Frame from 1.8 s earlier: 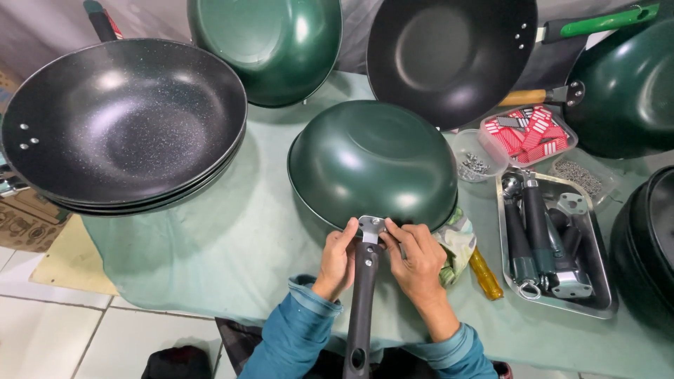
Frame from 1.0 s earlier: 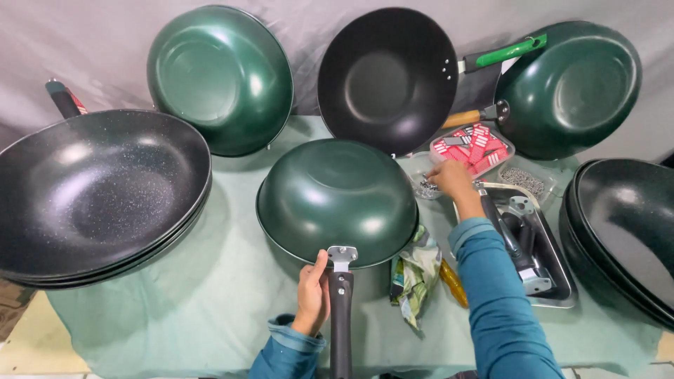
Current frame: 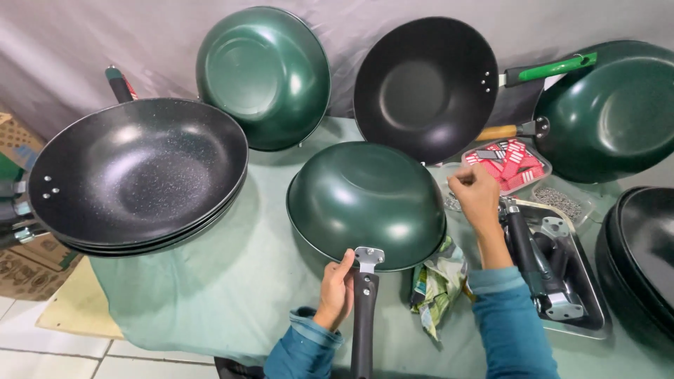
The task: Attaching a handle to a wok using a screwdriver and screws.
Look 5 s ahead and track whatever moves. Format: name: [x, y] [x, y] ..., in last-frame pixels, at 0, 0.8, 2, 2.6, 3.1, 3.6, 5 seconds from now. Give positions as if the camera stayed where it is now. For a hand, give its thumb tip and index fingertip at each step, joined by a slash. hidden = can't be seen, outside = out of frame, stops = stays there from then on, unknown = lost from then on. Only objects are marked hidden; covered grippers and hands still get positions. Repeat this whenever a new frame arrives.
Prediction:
small silver nut: [459, 179] [374, 257] stops
left hand: [350, 249]/[358, 275] [351, 252]/[365, 277] [351, 254]/[363, 280] [351, 254]/[362, 280] [350, 253]/[360, 282] [350, 254]/[357, 284] [348, 253]/[340, 285]
right hand: [454, 182]/[456, 182] [380, 267]/[379, 257] [383, 267]/[388, 262] [379, 268]/[385, 260] [409, 273]/[386, 263] [415, 266]/[391, 262] [482, 182]/[473, 175]

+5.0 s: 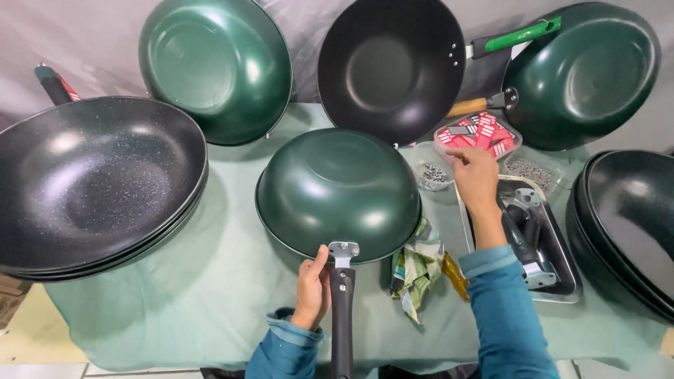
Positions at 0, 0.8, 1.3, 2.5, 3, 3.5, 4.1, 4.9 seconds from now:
small silver nut: [355, 251] [357, 247] [363, 248] [370, 245] [368, 244] [369, 246] [371, 246] [360, 244]
left hand: [325, 245]/[319, 279] [327, 242]/[332, 270] [337, 245]/[328, 267] [345, 252]/[351, 262] [341, 247]/[347, 236] [342, 247]/[346, 241] [344, 249]/[348, 251] [332, 248]/[339, 266]
right hand: [456, 159]/[447, 152] [426, 162]/[421, 157] [435, 178]/[436, 158] [360, 243]/[352, 226] [381, 253]/[371, 241] [384, 263]/[374, 252] [388, 268]/[377, 259] [382, 255]/[372, 245]

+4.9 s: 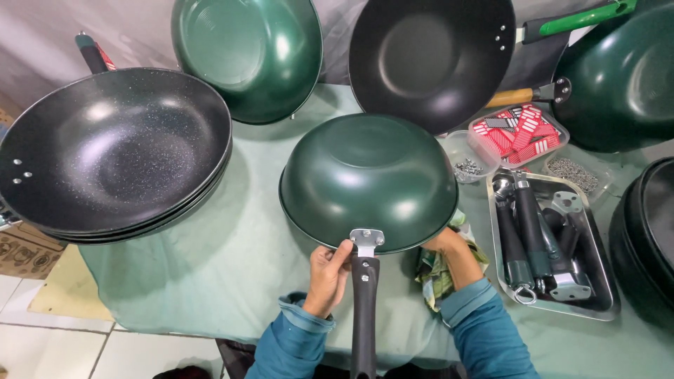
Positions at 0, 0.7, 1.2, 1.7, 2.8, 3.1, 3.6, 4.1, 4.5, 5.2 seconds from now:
small silver nut: hidden hidden hidden hidden [605, 211] [383, 254] [360, 253] stops
left hand: [350, 242]/[355, 261] [356, 251]/[364, 262] [357, 247]/[361, 261] [355, 246]/[359, 257] [358, 249]/[364, 255] [358, 248]/[363, 256] [362, 249]/[369, 252] stops
right hand: [400, 252]/[390, 241] [479, 201]/[468, 191] [449, 158]/[449, 154] [456, 169]/[447, 168] [603, 221]/[612, 196] [393, 264]/[385, 253] [365, 257]/[359, 260] [357, 254]/[362, 262] [358, 251]/[360, 257] [356, 254]/[372, 259]

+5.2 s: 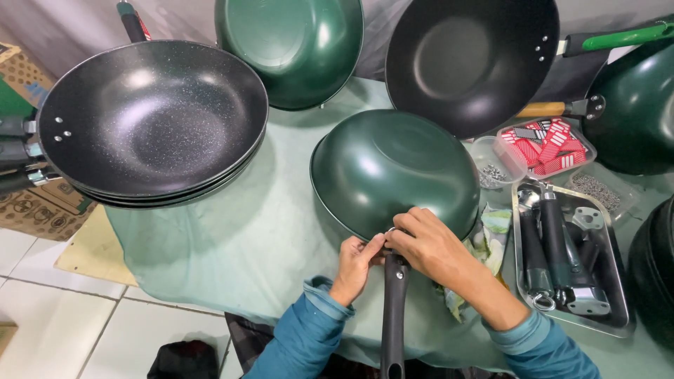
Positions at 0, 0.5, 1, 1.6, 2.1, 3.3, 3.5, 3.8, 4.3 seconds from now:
green wok with black interior and long handle: [395, 180] [394, 179] [394, 178] [394, 178] [394, 178] [395, 185] [395, 188] [419, 188] [420, 169]
small silver nut: [388, 237] [386, 237] [386, 236] [388, 237] [388, 234] [383, 234] [371, 238] [366, 232] hidden
left hand: [384, 237]/[391, 237] [382, 236]/[390, 238] [380, 237]/[386, 240] [383, 236]/[389, 236] [382, 237]/[387, 239] [376, 235]/[374, 253] [352, 243]/[353, 247] [354, 239]/[316, 191] [307, 197]/[304, 173]
right hand: [384, 237]/[400, 243] [387, 237]/[393, 237] [387, 237]/[387, 237] [394, 243]/[399, 242] [417, 234]/[386, 228] [441, 242]/[435, 249] [433, 247]/[429, 254] [443, 254]/[434, 238] [462, 212]/[481, 196]

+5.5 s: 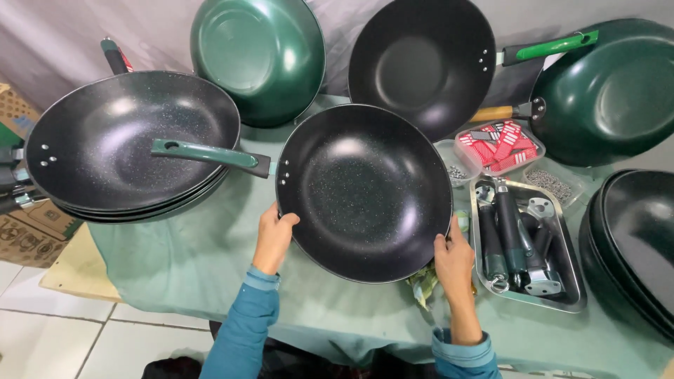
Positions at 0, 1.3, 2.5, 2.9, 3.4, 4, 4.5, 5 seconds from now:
green wok with black interior and long handle: [364, 194] [368, 192] [368, 192] [370, 193] [371, 197] [380, 201] stops
yellow-handled screwdriver: [472, 286] [472, 286] hidden [410, 185] [375, 172] [365, 174] stops
left hand: [296, 217]/[289, 195] [310, 214]/[299, 192] [323, 257]/[331, 260] [281, 163]/[278, 159] [298, 176]/[294, 159] [304, 183]/[301, 151] stops
right hand: [443, 238]/[454, 220] [494, 274]/[487, 259] unknown

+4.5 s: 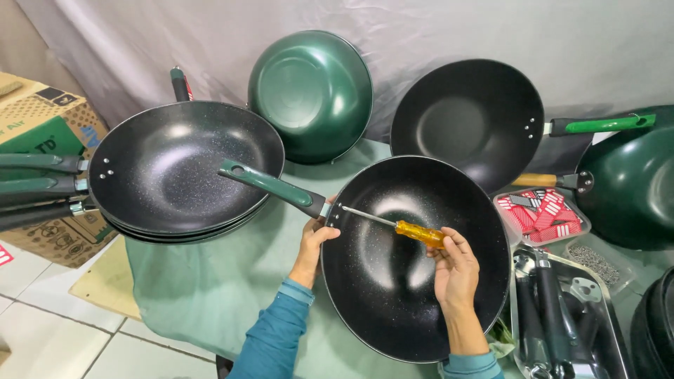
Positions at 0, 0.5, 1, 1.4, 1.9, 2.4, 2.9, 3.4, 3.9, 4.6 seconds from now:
left hand: [339, 231]/[342, 200] [340, 231]/[338, 196] [340, 235]/[334, 208] [342, 235]/[338, 210] [339, 233]/[334, 208] [337, 236]/[333, 208] [340, 234]/[334, 207] [340, 234]/[335, 207] [340, 235]/[336, 206] [339, 236]/[333, 212]
right hand: [448, 240]/[444, 230] [448, 240]/[444, 231] [447, 243]/[444, 231] [453, 248]/[458, 230] [450, 248]/[455, 230] [447, 247]/[454, 226] [451, 247]/[456, 226] [449, 247]/[455, 229] stops

